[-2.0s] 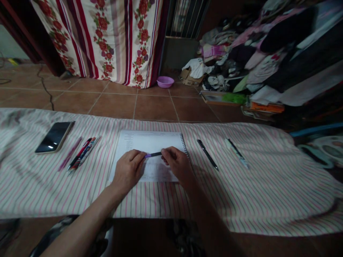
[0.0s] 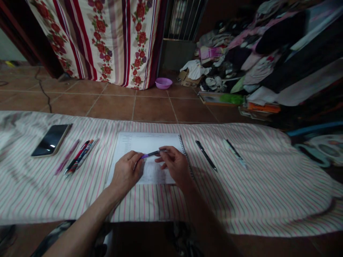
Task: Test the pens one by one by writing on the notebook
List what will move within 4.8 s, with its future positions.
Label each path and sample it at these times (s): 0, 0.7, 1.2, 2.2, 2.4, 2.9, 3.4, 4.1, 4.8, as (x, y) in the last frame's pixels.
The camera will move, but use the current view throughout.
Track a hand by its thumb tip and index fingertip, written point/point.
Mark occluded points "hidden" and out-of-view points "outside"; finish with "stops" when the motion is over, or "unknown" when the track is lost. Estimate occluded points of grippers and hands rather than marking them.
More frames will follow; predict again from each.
purple pen with black grip: (144, 156) (145, 157) (144, 156) (145, 150) (144, 150) (139, 150) stops
left hand: (143, 159)/(145, 156) (143, 161)/(145, 156) (143, 160)/(144, 156) (154, 149)/(153, 149) (151, 150)/(151, 150) (149, 149)/(148, 149) stops
right hand: (160, 151)/(160, 150) (160, 150)/(160, 157) (160, 152)/(159, 150) (162, 149)/(161, 147) (160, 149)/(161, 147) (157, 149)/(157, 150) (158, 149)/(158, 152) (159, 149)/(158, 150) (159, 149)/(159, 148)

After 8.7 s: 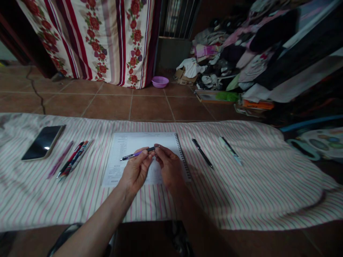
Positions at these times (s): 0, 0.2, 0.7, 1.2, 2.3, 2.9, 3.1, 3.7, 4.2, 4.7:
purple pen with black grip: (139, 153) (138, 154) (139, 153) (138, 152) (136, 152) (152, 156) (154, 155) (158, 154) (158, 158) (178, 144)
left hand: (147, 152)/(146, 149) (146, 153)/(146, 148) (146, 153)/(146, 148) (149, 152)/(147, 148) (149, 153)/(148, 146) (154, 165)/(154, 146) (156, 168)/(157, 149) (156, 170)/(159, 154) (158, 175)/(161, 158) (153, 170)/(159, 161)
right hand: (156, 148)/(155, 146) (156, 148)/(155, 145) (156, 148)/(154, 145) (157, 148)/(155, 146) (153, 154)/(147, 143) (156, 149)/(157, 143) (158, 149)/(159, 142) (158, 150)/(158, 143) (159, 153)/(158, 144) (164, 145)/(161, 144)

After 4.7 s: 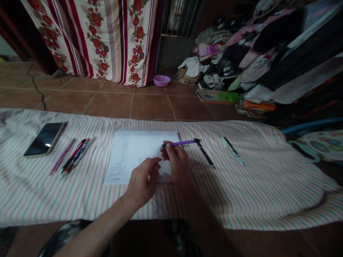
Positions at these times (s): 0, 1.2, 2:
purple pen with black grip: (181, 143) (169, 153) (172, 152)
left hand: (155, 169)/(162, 160) (159, 184)/(163, 184) (159, 182)/(162, 185)
right hand: (166, 144)/(163, 143) (155, 155)/(153, 156) (158, 153)/(156, 153)

